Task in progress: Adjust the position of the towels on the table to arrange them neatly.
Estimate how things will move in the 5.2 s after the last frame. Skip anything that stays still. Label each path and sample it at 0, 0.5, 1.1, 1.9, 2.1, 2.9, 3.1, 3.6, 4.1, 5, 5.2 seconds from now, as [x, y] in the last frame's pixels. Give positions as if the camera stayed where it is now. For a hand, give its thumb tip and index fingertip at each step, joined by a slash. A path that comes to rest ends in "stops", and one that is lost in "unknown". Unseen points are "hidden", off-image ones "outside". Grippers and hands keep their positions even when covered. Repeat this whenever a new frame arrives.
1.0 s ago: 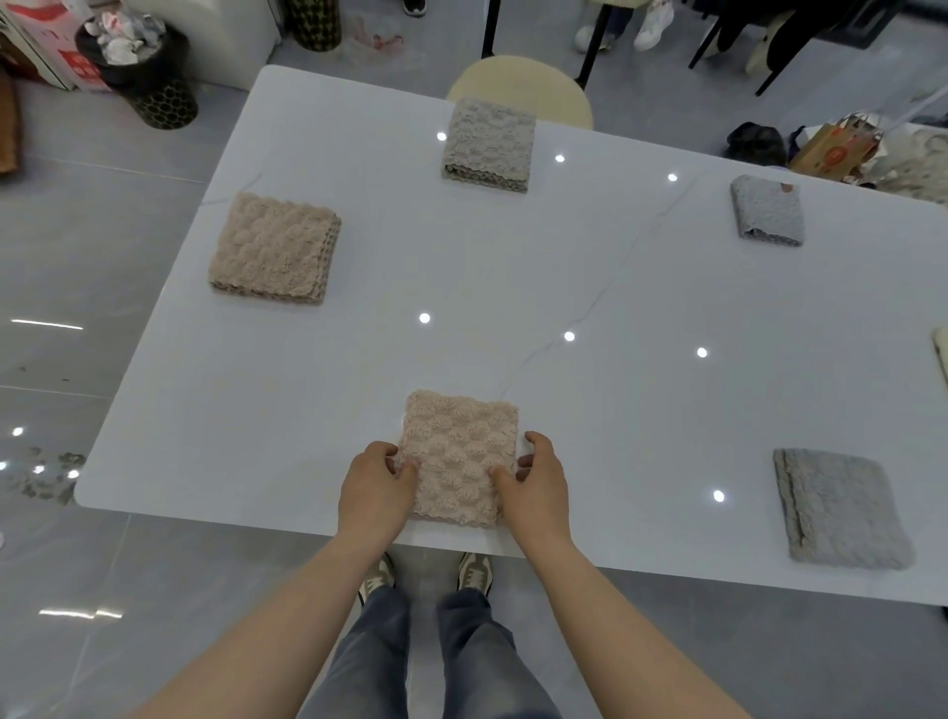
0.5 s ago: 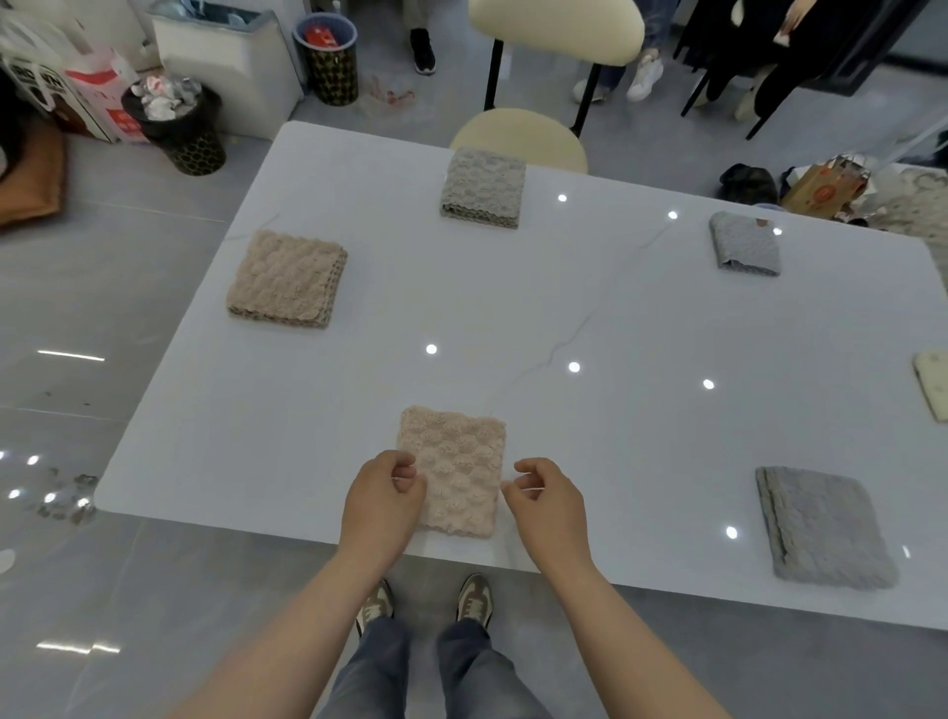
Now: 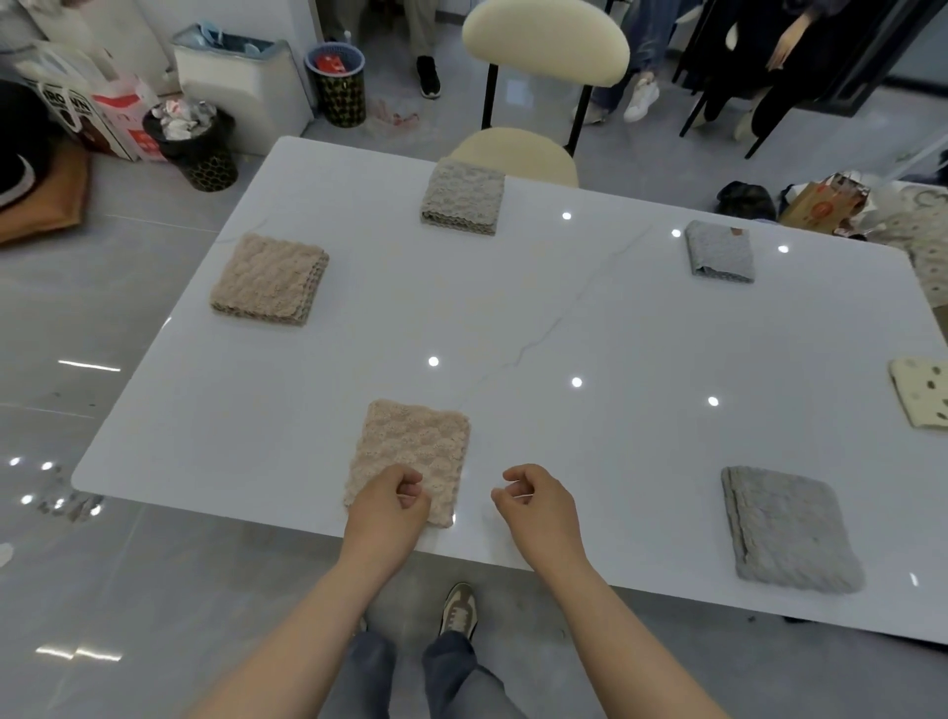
left hand: [421, 489]/[423, 477] [367, 524]/[371, 510] [272, 584]/[271, 575] [362, 541]/[365, 497] [340, 530]/[344, 500] [97, 496]/[121, 481] [115, 449]/[137, 437] [168, 364]/[187, 359] [146, 300]/[169, 300] [241, 251]/[270, 245] [261, 234]/[287, 234]
right hand: [502, 487]/[505, 471] [444, 524]/[448, 506] [367, 577]/[375, 554] [431, 524]/[430, 498] [402, 524]/[404, 490] [198, 500]/[218, 479] [212, 462]/[233, 446] [240, 394]/[265, 388] [185, 364]/[213, 367] [224, 348]/[249, 355] [227, 319]/[249, 330]

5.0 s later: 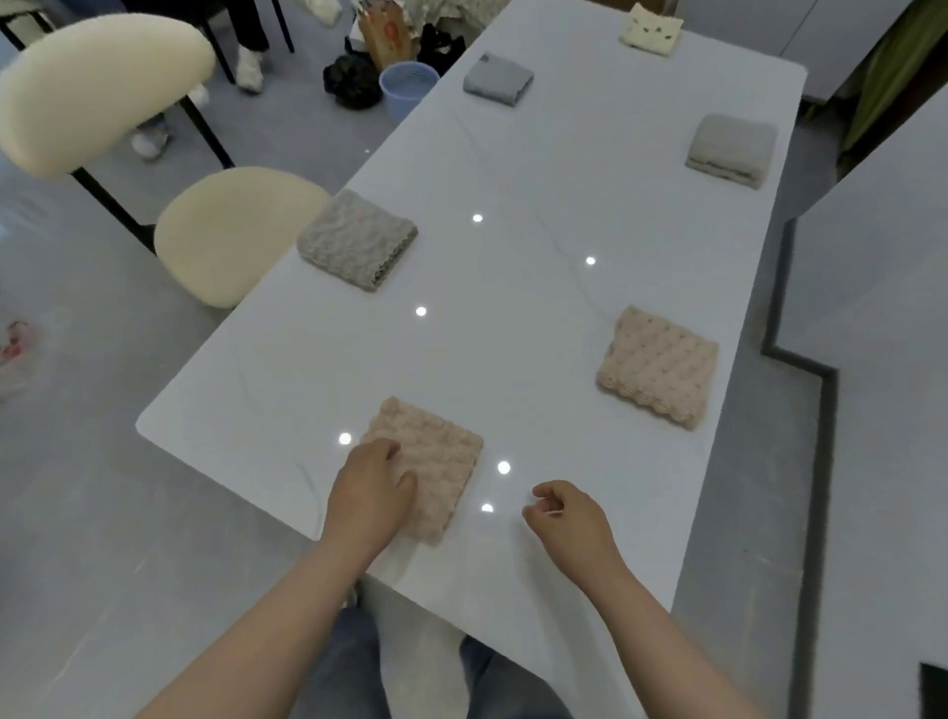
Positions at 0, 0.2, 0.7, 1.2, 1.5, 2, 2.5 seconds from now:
beige textured folded towel: [421, 465] [418, 467] [416, 467] [412, 474] [402, 486] [397, 491] [402, 482]
left hand: [405, 464]/[394, 436] [375, 443]/[371, 420] [355, 439]/[350, 431] [355, 454]/[344, 458] [341, 466]/[331, 469] [337, 471]/[331, 472] [339, 466]/[343, 456]
right hand: [531, 506]/[532, 487] [488, 500]/[496, 484] [438, 483]/[473, 481] [427, 487]/[460, 480] [414, 504]/[451, 495] [406, 513]/[439, 499] [412, 509]/[439, 488]

